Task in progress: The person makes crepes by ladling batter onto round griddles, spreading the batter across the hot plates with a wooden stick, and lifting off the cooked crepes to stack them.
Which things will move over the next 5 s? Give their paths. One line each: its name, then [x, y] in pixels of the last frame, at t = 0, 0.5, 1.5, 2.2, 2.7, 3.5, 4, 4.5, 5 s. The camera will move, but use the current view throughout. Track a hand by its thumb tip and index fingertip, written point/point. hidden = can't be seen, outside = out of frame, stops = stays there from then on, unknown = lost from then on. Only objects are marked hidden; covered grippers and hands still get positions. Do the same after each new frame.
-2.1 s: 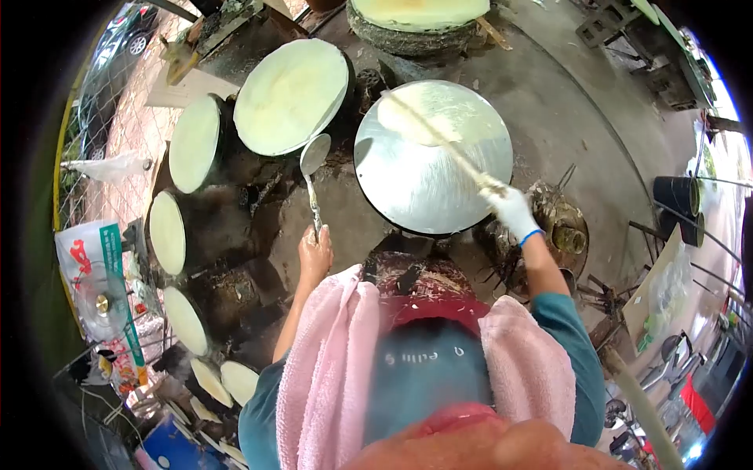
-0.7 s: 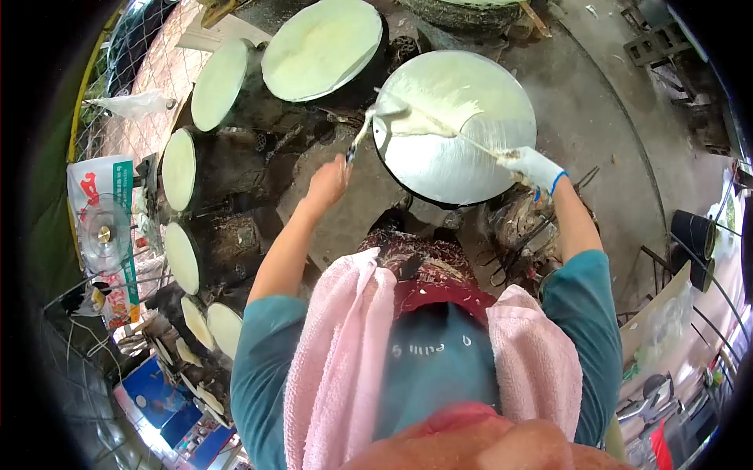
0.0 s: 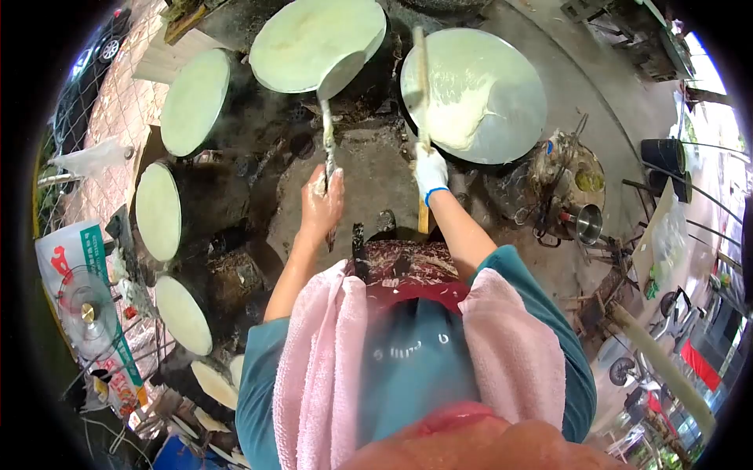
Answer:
metal ladle: [327, 115] [319, 156] [399, 157] [485, 81] [496, 96] [417, 78] [162, 142] [148, 100] [216, 4]
wooden spreading stick: [422, 123] [464, 124] [519, 80] [558, 144] [513, 151] [542, 151] [229, 67] outside outside
thin round crepe: [315, 42] [315, 42] [315, 42] [315, 42] [315, 42] [315, 42] [315, 41] [321, 8] outside
left hand: [341, 172]/[340, 181] [341, 208]/[342, 219] [425, 217]/[423, 230] [486, 114]/[483, 128] [500, 109]/[501, 116] [395, 94]/[419, 102] [162, 157]/[175, 157] [143, 121]/[152, 117] [200, 25]/[215, 22]
right hand: [422, 145]/[422, 156] [478, 178]/[483, 182] [554, 119]/[558, 105] [559, 173]/[553, 170] [518, 179]/[508, 184] [535, 173]/[534, 164] [259, 97]/[278, 63] outside outside

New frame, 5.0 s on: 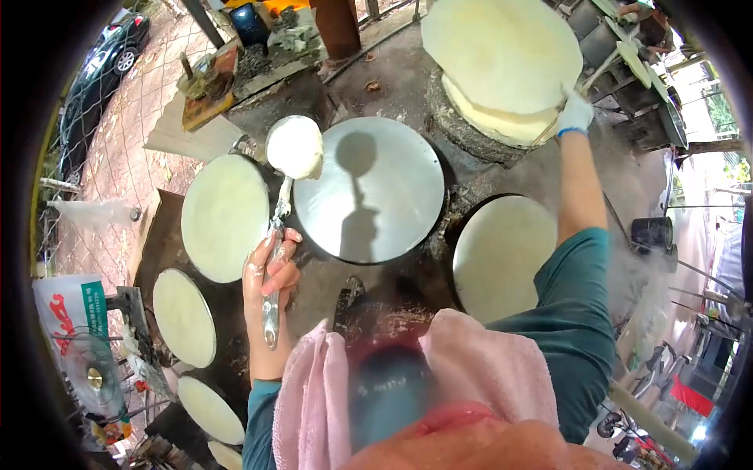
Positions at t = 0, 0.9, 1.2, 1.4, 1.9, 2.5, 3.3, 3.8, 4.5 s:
metal ladle: [285, 197] [372, 148] [272, 154] [281, 183] [267, 179] [271, 208] [266, 215] [301, 246] [225, 267]
wooden spreading stick: [592, 80] [432, 190] [405, 191] [383, 199] [382, 181] [363, 188] [371, 203] [364, 230] [324, 231]
thin round crepe: [501, 53] [498, 94] stops
left hand: [268, 232]/[291, 236] [370, 193]/[355, 188] [287, 199]/[284, 199] [279, 226]/[278, 229] [270, 225]/[269, 234] [284, 252]/[286, 260] [279, 253]/[276, 260] [290, 297]/[285, 294] [237, 313]/[238, 312]
right hand: [561, 84]/[571, 82] [444, 244]/[455, 228] [413, 239]/[419, 231] [390, 237]/[392, 235] [408, 224]/[409, 217] [407, 215]/[404, 211] [428, 204]/[426, 202] [424, 248]/[427, 249] [318, 249]/[316, 253]

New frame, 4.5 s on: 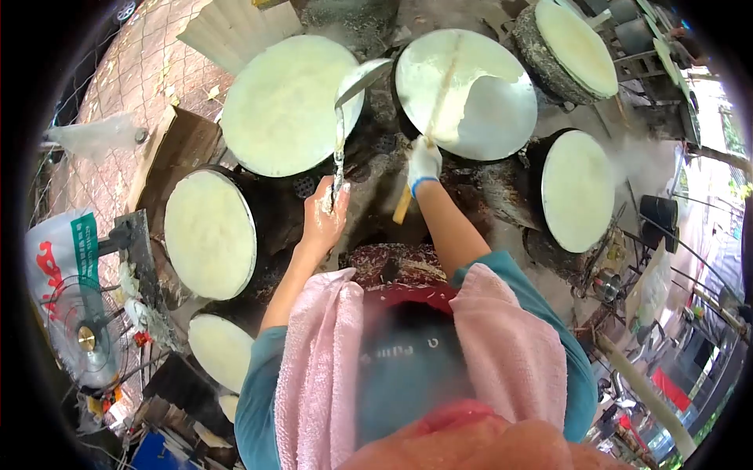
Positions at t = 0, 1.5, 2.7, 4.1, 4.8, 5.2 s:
metal ladle: [341, 123] [434, 138] [485, 76] [234, 354] [294, 446] [354, 461]
wooden spreading stick: [433, 120] [517, 56] [519, 139] [315, 240] [209, 324] [143, 333]
thin round crepe: [209, 234] [209, 234] [209, 234] [209, 234] [203, 243] [149, 243]
left hand: [347, 187]/[345, 188] [454, 195]/[451, 200] [486, 95]/[485, 104] [254, 370]/[263, 367] [313, 453]/[307, 447] [370, 462]/[362, 460]
right hand: [423, 138]/[416, 144] [539, 93]/[545, 89] [537, 192]/[533, 184] [386, 251]/[374, 224] [218, 295]/[207, 292] [133, 289]/[128, 294]

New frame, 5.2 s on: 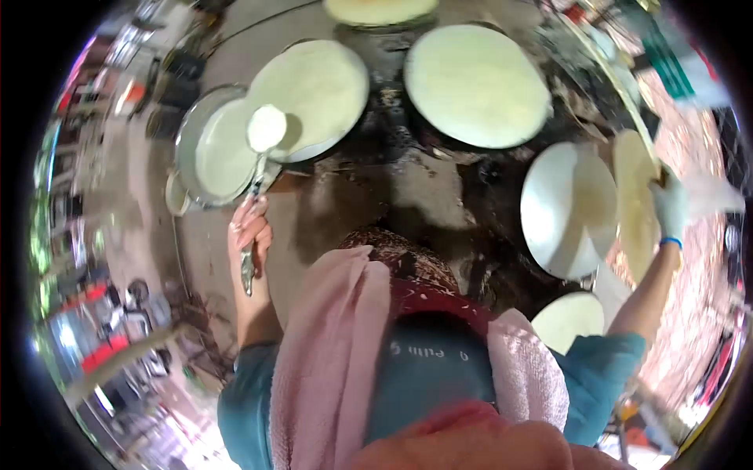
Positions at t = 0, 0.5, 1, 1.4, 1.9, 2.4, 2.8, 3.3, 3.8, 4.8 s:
metal ladle: [259, 174] [169, 217] [157, 238] [156, 224] [166, 183] [173, 153] [178, 151] [239, 129] [221, 194] [158, 116]
wooden spreading stick: [624, 100] [261, 46] [223, 85] [221, 85] outside outside outside [268, 138] [255, 229] [300, 166]
thin round crepe: [635, 202] [354, 20] [294, 98] [287, 97] outside outside outside stops
left hand: [246, 199]/[258, 197] [170, 237]/[175, 234] [158, 256]/[162, 250] [156, 241]/[160, 237] [163, 202]/[169, 197] [168, 175]/[173, 169] [173, 168]/[179, 170] [228, 152]/[229, 152] [221, 203]/[223, 211] [160, 126]/[163, 134]
right hand: [651, 178]/[655, 161] [287, 52]/[292, 45] [242, 108]/[250, 100] [243, 104]/[251, 89] outside outside [384, 2]/[401, 3] [255, 197]/[268, 182] [260, 272]/[269, 267] [285, 229]/[300, 219]

